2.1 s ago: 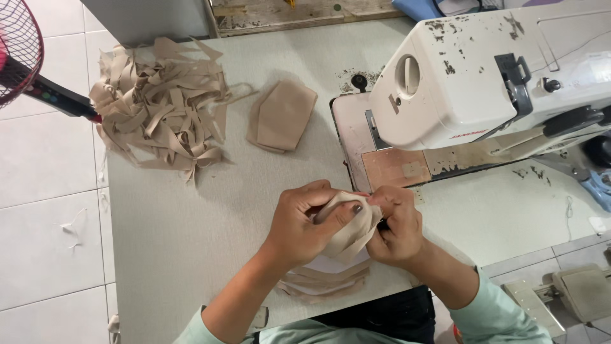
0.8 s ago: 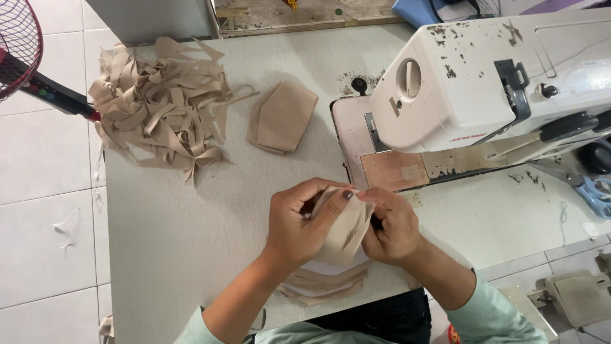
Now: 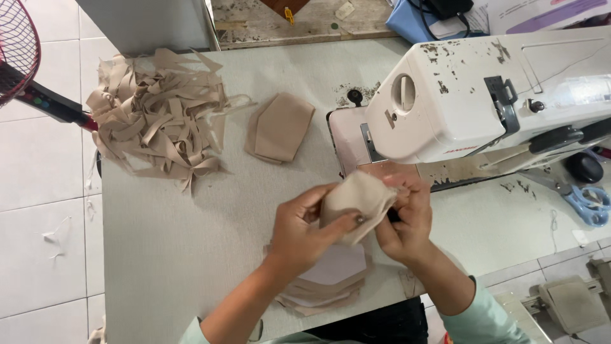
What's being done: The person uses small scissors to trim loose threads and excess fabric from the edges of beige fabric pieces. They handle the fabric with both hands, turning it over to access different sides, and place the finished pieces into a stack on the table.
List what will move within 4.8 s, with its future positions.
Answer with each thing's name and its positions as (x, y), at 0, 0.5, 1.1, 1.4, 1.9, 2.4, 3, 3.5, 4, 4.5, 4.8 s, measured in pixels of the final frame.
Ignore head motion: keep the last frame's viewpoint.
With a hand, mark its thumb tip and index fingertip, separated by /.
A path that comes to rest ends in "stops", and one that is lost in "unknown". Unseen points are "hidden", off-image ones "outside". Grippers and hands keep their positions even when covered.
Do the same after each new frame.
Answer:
plain beige fabric piece: (358, 204) (344, 197) (362, 183) (370, 201) (354, 210) (354, 222) (361, 211) (344, 209) (372, 250) (372, 223) (361, 217)
small black thread snips: (392, 215) (372, 219) (394, 197) (409, 202) (389, 208) (389, 219) (404, 197) (394, 198) (406, 200) (430, 196) (419, 198)
left hand: (362, 226)/(347, 196) (344, 207)/(340, 188) (350, 210)/(356, 186) (341, 208)/(353, 175) (335, 198)/(341, 196) (335, 200)/(338, 201) (350, 204)/(353, 202) (309, 197)/(319, 198) (345, 225)/(341, 244) (337, 204)/(337, 179) (329, 198)/(318, 178)
right hand: (374, 211)/(390, 192) (353, 221)/(368, 206) (381, 206)/(361, 185) (374, 215)/(371, 208) (356, 239)/(343, 216) (362, 259)/(362, 257) (368, 223)/(370, 220) (365, 221)/(370, 223) (395, 224)/(387, 228) (385, 223)/(415, 220) (379, 227)/(387, 199)

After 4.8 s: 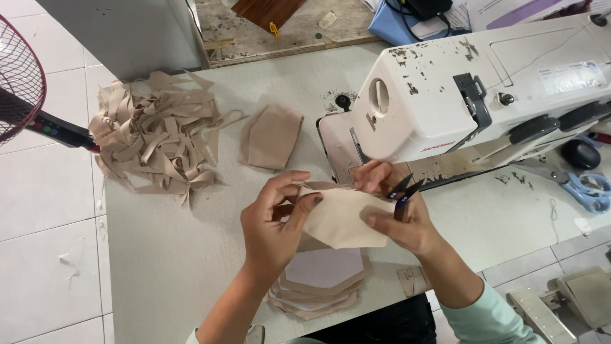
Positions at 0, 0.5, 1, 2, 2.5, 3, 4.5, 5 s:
plain beige fabric piece: (344, 217) (320, 224) (319, 166) (273, 114) (277, 112) stops
small black thread snips: (402, 195) (362, 225) (365, 207) (336, 175) (327, 165) (346, 186) (361, 178) (333, 180)
beige fabric piece with white backing: (322, 268) (322, 268) (322, 268) (317, 265) (300, 224) (300, 223) (307, 206) (270, 205)
stack of white-backed beige fabric pieces: (317, 284) (317, 284) (317, 284) (315, 277) (304, 244) (307, 254) stops
stack of plain beige fabric pieces: (270, 138) (270, 138) (270, 138) (255, 117) (258, 106) stops
left hand: (316, 201)/(303, 182) (298, 186)/(302, 180) (298, 207)/(302, 202) (359, 289)/(358, 248) (318, 210)/(305, 189) (298, 196)/(297, 201) (329, 203)/(324, 207) (321, 195)/(321, 196)
right hand: (365, 226)/(372, 198) (335, 237)/(329, 210) (327, 202)/(314, 204) (278, 156)/(268, 139) (316, 169)/(308, 158) (329, 216)/(331, 206) (333, 192)/(337, 195) (344, 192)/(324, 196)

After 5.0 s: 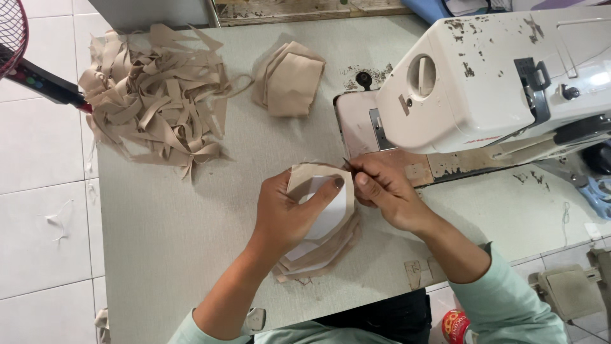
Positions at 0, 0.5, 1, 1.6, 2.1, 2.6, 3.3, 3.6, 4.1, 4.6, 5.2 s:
small black thread snips: (351, 166) (367, 186) (368, 189) (368, 191) (369, 194) (382, 194) (391, 181) (396, 183) (390, 186) (361, 178) (358, 188)
beige fabric piece with white backing: (322, 204) (335, 198) (341, 203) (346, 202) (346, 205) (341, 201) (310, 159) (294, 165) (305, 172) (292, 171) (294, 174)
left hand: (344, 184)/(341, 184) (347, 188)/(345, 186) (349, 190)/(348, 190) (348, 194)/(349, 194) (347, 196)/(347, 195) (324, 174)/(342, 184) (339, 194)/(319, 154) (329, 194)/(317, 168) (343, 199)/(347, 196) (329, 184)/(328, 177) (343, 193)/(338, 184)
right hand: (363, 181)/(339, 182) (357, 191)/(345, 191) (356, 191)/(345, 197) (358, 194)/(350, 205) (356, 192)/(352, 208) (350, 203)/(361, 207) (357, 188)/(364, 184) (359, 188)/(364, 186) (362, 190)/(372, 190) (364, 197)/(355, 201) (362, 202)/(360, 214)

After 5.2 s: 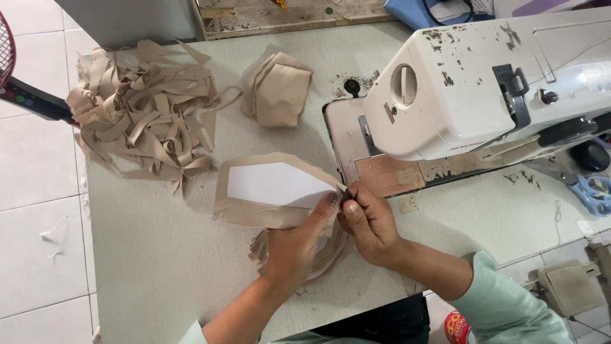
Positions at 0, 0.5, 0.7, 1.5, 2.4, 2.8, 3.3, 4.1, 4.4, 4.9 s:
small black thread snips: (347, 196) (347, 200) (346, 199) hidden (357, 198) (363, 200) (363, 201) (364, 202) (372, 192) (384, 176)
beige fabric piece with white backing: (276, 189) (275, 193) (276, 194) (269, 184) (271, 166) (274, 167) (275, 169) (276, 170) (276, 167) (315, 188)
left hand: (332, 202)/(327, 193) (334, 203)/(333, 196) (333, 204)/(327, 195) (334, 186)/(304, 184) (321, 203)/(300, 169) (324, 202)/(304, 172) (326, 208)/(307, 176) (328, 211)/(306, 172) (323, 216)/(306, 179) (333, 228)/(337, 215)
right hand: (351, 211)/(350, 222) (347, 216)/(347, 225) (347, 215)/(346, 225) (365, 181)/(350, 198) (345, 198)/(333, 210) (341, 195)/(333, 207) (339, 196)/(333, 207) (342, 202)/(339, 216) (358, 194)/(354, 209) (358, 187)/(354, 169)

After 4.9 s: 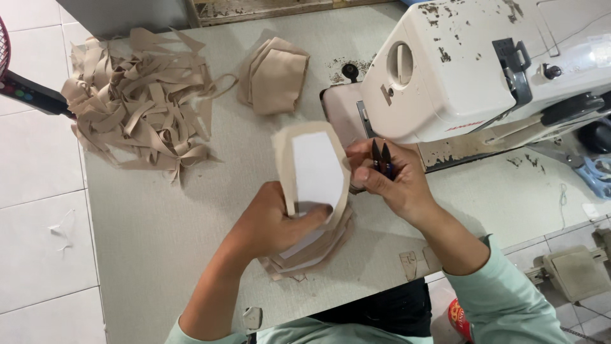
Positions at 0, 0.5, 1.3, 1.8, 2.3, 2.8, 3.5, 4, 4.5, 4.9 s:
small black thread snips: (382, 161) (398, 158) (374, 180) (343, 181) stops
beige fabric piece with white backing: (312, 174) (307, 184) (297, 169) (276, 163) (280, 163) (285, 166) (286, 168) stops
left hand: (330, 214)/(334, 201) (269, 167)/(290, 158) (323, 192)/(320, 164) (311, 182)/(308, 162) (317, 181)/(315, 161) (324, 186)/(317, 161) (324, 187)/(321, 167) (327, 190)/(324, 171) stops
right hand: (356, 173)/(351, 154) (362, 174)/(364, 168) (343, 185)/(351, 185) (352, 186)/(332, 199) (352, 184)/(338, 203) (349, 183)/(346, 209) (349, 186)/(344, 209) (349, 188)/(341, 209) (349, 190)/(344, 214) (350, 191)/(349, 215)

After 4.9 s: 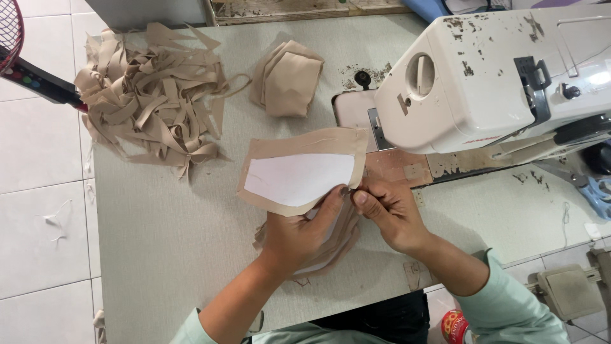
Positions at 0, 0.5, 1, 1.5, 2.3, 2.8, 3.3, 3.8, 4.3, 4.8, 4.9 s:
small black thread snips: (353, 190) (355, 191) (354, 191) (366, 193) (397, 184) (401, 190) (400, 207) (395, 210) (409, 206) stops
beige fabric piece with white backing: (302, 173) (303, 174) (302, 174) (295, 162) (362, 179) (353, 190) (366, 210) (366, 214) (376, 215) stops
left hand: (341, 195)/(337, 178) (344, 196)/(340, 177) (344, 197)/(341, 180) (331, 181)/(331, 163) (362, 209)/(363, 196) (338, 211)/(351, 208) (370, 228)/(363, 193) (363, 225)/(368, 196) (361, 227)/(370, 197) (371, 229)/(370, 196) (375, 233)/(369, 197)
right hand: (360, 197)/(357, 221) (360, 195)/(354, 218) (360, 196)/(356, 221) (355, 200)/(356, 220) (352, 208)/(378, 202) (379, 193)/(381, 185) (377, 237)/(376, 191) (363, 213)/(375, 190) (368, 213)/(380, 191) (367, 214)/(378, 187) (371, 203)/(378, 190)

